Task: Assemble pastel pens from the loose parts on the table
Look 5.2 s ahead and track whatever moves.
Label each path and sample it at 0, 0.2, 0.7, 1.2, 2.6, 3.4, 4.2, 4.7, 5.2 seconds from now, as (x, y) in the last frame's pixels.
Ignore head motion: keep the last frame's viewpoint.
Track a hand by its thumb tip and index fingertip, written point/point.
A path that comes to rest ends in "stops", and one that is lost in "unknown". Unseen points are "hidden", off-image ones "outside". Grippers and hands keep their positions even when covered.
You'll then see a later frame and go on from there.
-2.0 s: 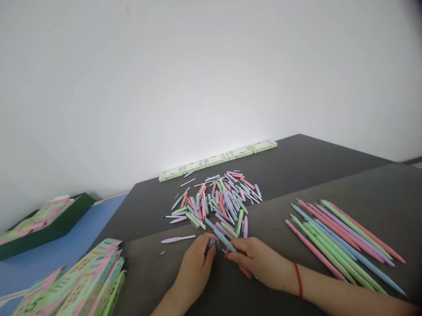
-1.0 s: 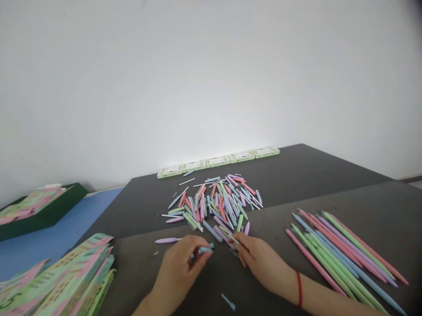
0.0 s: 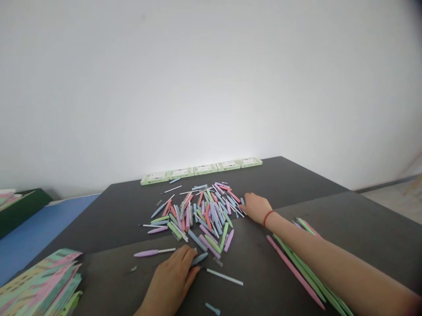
blue tapered pen front section: (243, 202) (241, 201) (209, 275) (204, 286) (210, 283) (195, 270) (195, 270) (190, 265) (193, 271)
white pen ink refill: (223, 276) (223, 276) hidden hidden hidden (215, 271) (215, 271) (215, 272) (211, 274)
left hand: (193, 267)/(198, 261) (195, 266)/(200, 257) (214, 289)/(215, 284) (203, 293)/(208, 289) (207, 287)/(214, 278) (191, 272)/(197, 264) (190, 273)/(198, 267) (186, 274)/(190, 269) (191, 271)/(197, 272)
right hand: (240, 204)/(245, 202) (241, 203)/(245, 203) (218, 283)/(214, 278) (217, 288)/(212, 288) (220, 291)/(215, 278) (229, 276)/(225, 274) (228, 273)/(223, 274) (228, 275)/(223, 275) (224, 275)/(220, 278)

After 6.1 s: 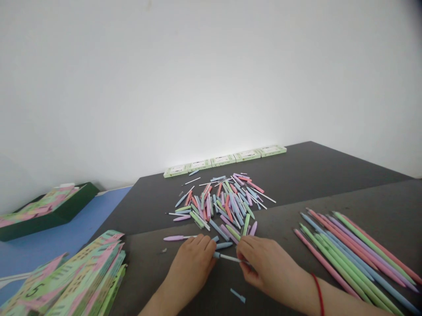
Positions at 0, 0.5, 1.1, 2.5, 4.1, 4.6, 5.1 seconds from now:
blue pen rear barrel: (214, 241) (214, 241) (214, 241) (202, 249) (208, 241) stops
white pen ink refill: (230, 258) (235, 259) (233, 264) (186, 224) (196, 229) stops
left hand: (213, 255)/(214, 257) (221, 262)/(223, 263) (227, 267)/(228, 273) (191, 225)/(193, 237) (202, 234)/(205, 234) stops
right hand: (247, 262)/(241, 264) (246, 268)/(238, 260) (241, 261)/(243, 266) (219, 243)/(214, 240) (222, 296)/(217, 286) unknown

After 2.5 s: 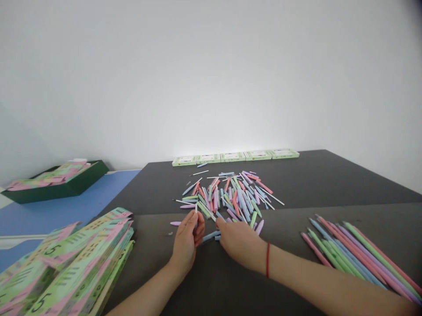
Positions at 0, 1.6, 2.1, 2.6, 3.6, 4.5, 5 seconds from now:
blue pen rear barrel: (210, 236) (218, 229) (219, 229) (218, 228) (229, 234) (228, 224) (232, 225)
white pen ink refill: (196, 211) (206, 217) (207, 217) (206, 216) (211, 221) (205, 220) (210, 222)
left hand: (200, 213)/(201, 224) (212, 222)/(214, 223) (213, 223)/(214, 223) (212, 223)/(213, 223) (219, 226)/(221, 228) (216, 222)/(215, 225) (220, 225)/(220, 230)
right hand: (224, 234)/(219, 230) (224, 283)/(219, 273) unknown

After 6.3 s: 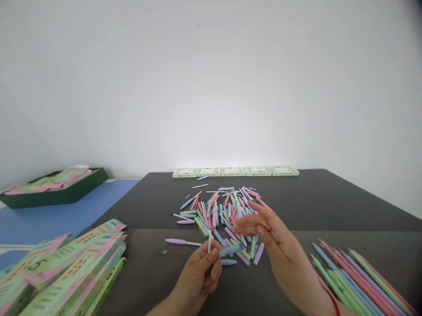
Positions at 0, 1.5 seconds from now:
right hand: (260, 224)/(250, 207) (244, 237)/(229, 229)

